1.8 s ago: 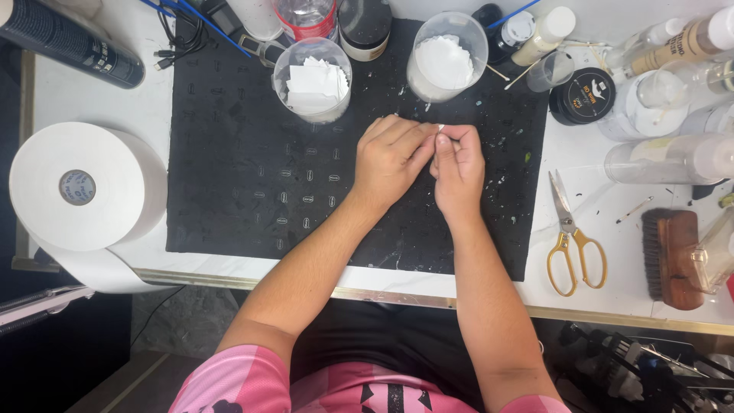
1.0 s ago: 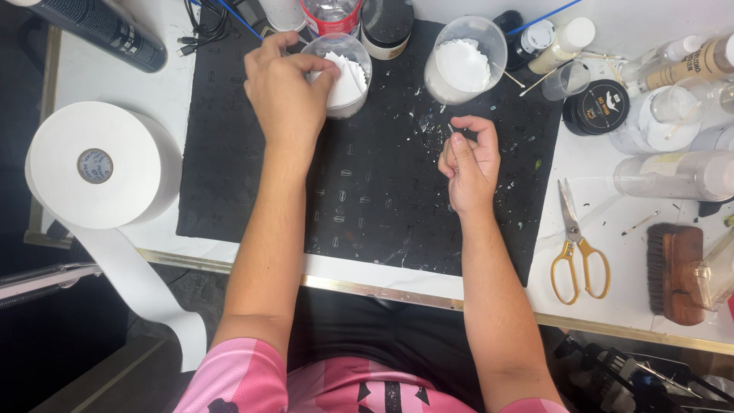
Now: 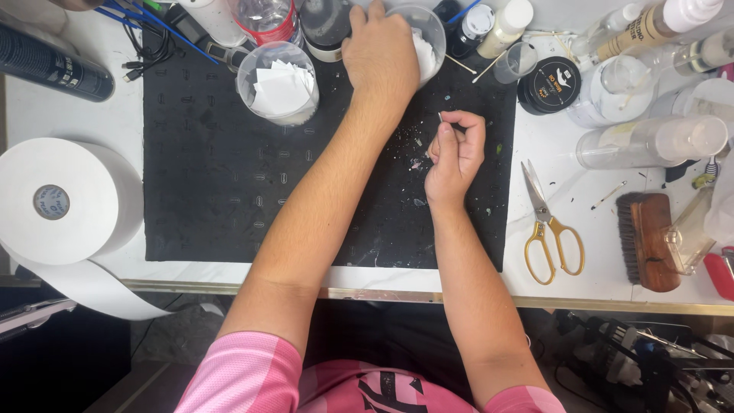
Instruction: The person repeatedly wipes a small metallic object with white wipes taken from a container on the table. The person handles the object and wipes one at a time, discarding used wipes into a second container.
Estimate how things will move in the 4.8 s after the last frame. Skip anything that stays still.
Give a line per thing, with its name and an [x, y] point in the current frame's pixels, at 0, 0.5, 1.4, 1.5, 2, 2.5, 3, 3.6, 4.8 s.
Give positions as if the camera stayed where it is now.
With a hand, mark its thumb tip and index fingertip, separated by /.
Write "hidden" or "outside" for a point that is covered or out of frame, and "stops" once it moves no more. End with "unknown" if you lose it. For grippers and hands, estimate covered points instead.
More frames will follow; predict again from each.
small metal piece: [442, 118] [430, 125] [402, 132] [401, 130] [405, 130] [398, 129] [388, 134] [419, 123] [416, 131]
white square wipe: hidden [399, 112] [377, 135] [378, 135] [395, 129] [386, 128] [272, 91] hidden hidden
left hand: [398, 46]/[390, 37] [390, 118]/[387, 111] [391, 135]/[386, 113] [393, 135]/[388, 118] [394, 139]/[394, 122] [379, 136]/[380, 122] [274, 92]/[265, 84] [406, 40]/[409, 25] [401, 131]/[403, 114]
right hand: [446, 124]/[446, 120] [435, 128]/[439, 102] [408, 134]/[402, 126] [407, 134]/[402, 128] [409, 134]/[403, 131] [404, 132]/[399, 121] [397, 137]/[392, 130] [427, 127]/[423, 123] [421, 136]/[422, 117]

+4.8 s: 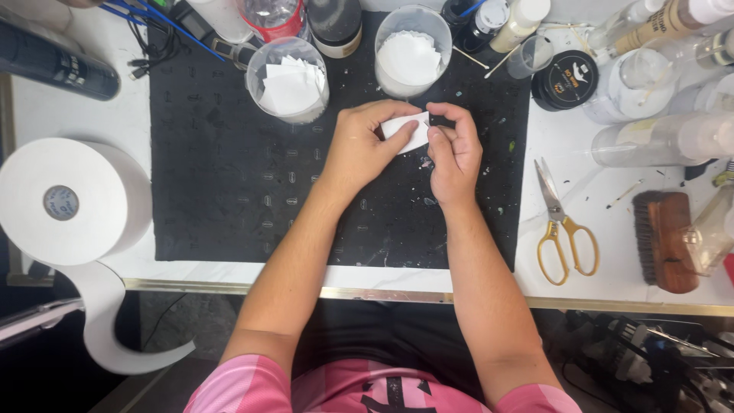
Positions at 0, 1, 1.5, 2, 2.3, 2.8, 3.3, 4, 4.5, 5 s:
small metal piece: [428, 124] [432, 122] [426, 121] [428, 118] [424, 121] [425, 121] [425, 121] [431, 119] [445, 124] [423, 129]
white square wipe: [406, 131] [425, 119] [405, 123] [380, 111] [300, 86] hidden hidden hidden hidden hidden
white square wipe: hidden hidden hidden hidden hidden hidden hidden hidden [418, 108] [407, 137]
left hand: [415, 124]/[417, 107] [422, 132]/[420, 123] [413, 121]/[410, 112] [383, 101]/[380, 86] [293, 82]/[290, 79] [401, 69]/[399, 58] [411, 51]/[410, 38] [404, 48]/[404, 36] [421, 114]/[424, 96] [415, 134]/[419, 118]
right hand: [433, 130]/[434, 110] [436, 124]/[430, 125] [431, 123]/[421, 117] [432, 125]/[438, 119] [429, 128]/[433, 124] [431, 127]/[434, 125] [430, 127]/[433, 124] [436, 126]/[437, 124] [449, 130]/[456, 117] [429, 133]/[426, 117]

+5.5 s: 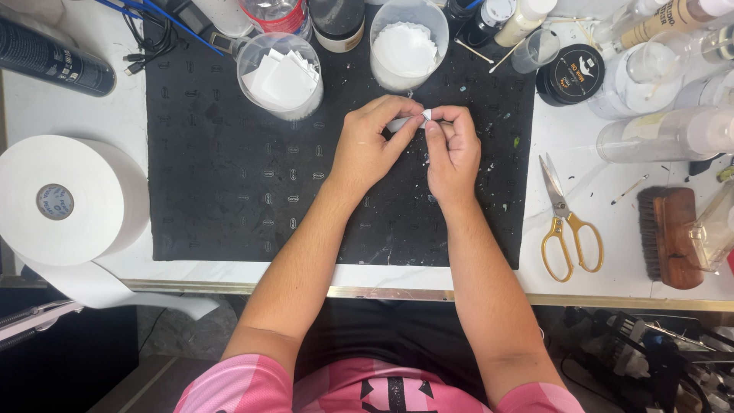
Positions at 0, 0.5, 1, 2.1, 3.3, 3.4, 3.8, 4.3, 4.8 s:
small metal piece: [428, 119] [428, 119] [436, 116] [412, 125] [413, 123] [414, 125] [412, 124] [428, 114] [433, 114]
clear plastic cup of wipes: [280, 76] [280, 76] [280, 76] [294, 81] [306, 98] [305, 96] [308, 104] [300, 104] [300, 104]
white square wipe: [408, 120] [411, 125] [430, 114] hidden hidden hidden hidden hidden hidden
left hand: [420, 121]/[415, 108] [420, 122]/[417, 114] [427, 126]/[423, 119] [293, 97]/[260, 67] [279, 113]/[250, 58] [292, 114]/[252, 60] [283, 85]/[245, 35] [414, 36]/[418, 29] [413, 26]/[416, 22]

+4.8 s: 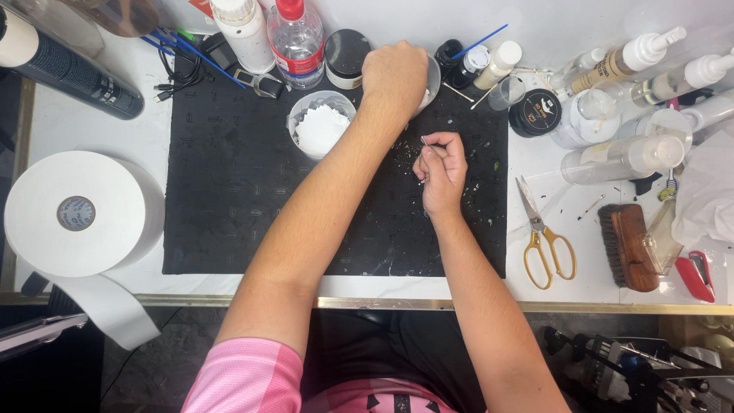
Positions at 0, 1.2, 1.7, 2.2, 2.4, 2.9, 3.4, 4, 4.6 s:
small metal piece: [424, 142] [452, 141] [418, 147] [416, 145] [417, 147] [420, 145] [419, 144] stops
white square wipe: hidden [421, 160] [404, 158] [398, 154] [412, 147] [418, 140] [416, 139] [415, 139] [321, 124]
left hand: [406, 74]/[408, 71] [423, 151]/[421, 136] [412, 151]/[410, 139] [410, 148]/[408, 138] [410, 149]/[409, 139] [413, 155]/[411, 141] [414, 154]/[414, 141] [409, 151]/[409, 138] [324, 135]/[320, 120]
right hand: [427, 146]/[427, 142] [451, 141]/[451, 135] [421, 150]/[425, 140] [419, 150]/[419, 140] [419, 150]/[421, 143] [426, 147]/[424, 147] [425, 146]/[423, 146] [425, 145]/[419, 137] [418, 144]/[415, 137]

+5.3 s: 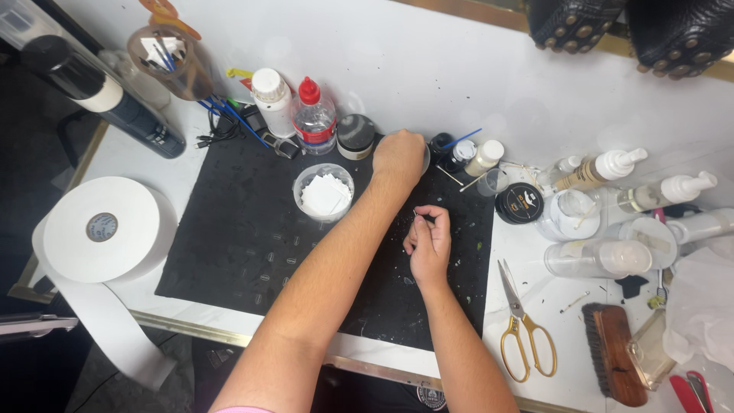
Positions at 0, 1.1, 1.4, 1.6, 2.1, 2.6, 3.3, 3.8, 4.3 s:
white square wipe: hidden [404, 217] [391, 207] [393, 210] [395, 214] [403, 217] [340, 193] hidden hidden
left hand: [407, 158]/[409, 155] [403, 217]/[401, 198] [392, 200]/[393, 196] [398, 206]/[396, 200] [404, 212]/[404, 202] [406, 219]/[406, 206] [339, 195]/[335, 191] [318, 185]/[303, 168] [395, 163]/[389, 157]

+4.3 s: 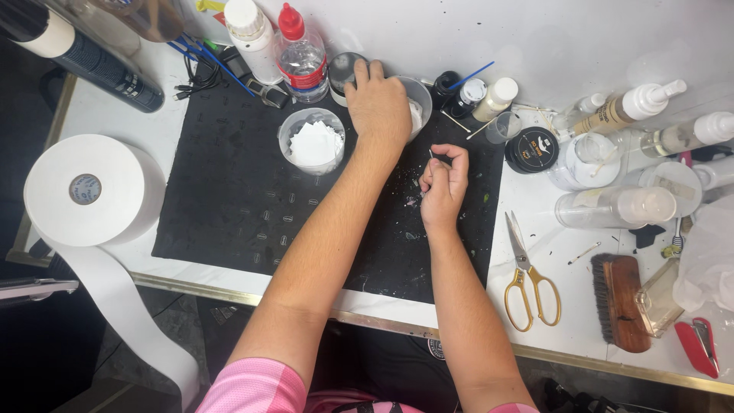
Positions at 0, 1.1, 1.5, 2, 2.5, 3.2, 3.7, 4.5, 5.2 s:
small metal piece: [431, 155] [430, 158] [422, 159] [422, 158] [409, 160] [426, 157] [433, 158] [419, 172] [419, 167]
white square wipe: hidden [409, 153] [405, 164] [410, 174] [308, 142] stops
white square wipe: hidden hidden hidden hidden hidden hidden [420, 98] [406, 181] [397, 164]
left hand: [395, 102]/[389, 94] [416, 169]/[412, 143] [412, 165]/[414, 149] [409, 177]/[411, 154] [303, 135]/[296, 130] [400, 118]/[391, 99] [416, 102]/[404, 96] [410, 159]/[408, 171] [406, 164]/[406, 153]
right hand: [435, 162]/[435, 152] [435, 162]/[432, 155] [425, 163]/[422, 158] [428, 163]/[422, 158] [413, 165]/[414, 150] [430, 163]/[431, 151] [437, 164]/[440, 149] [423, 175]/[417, 163] [423, 169]/[416, 160]

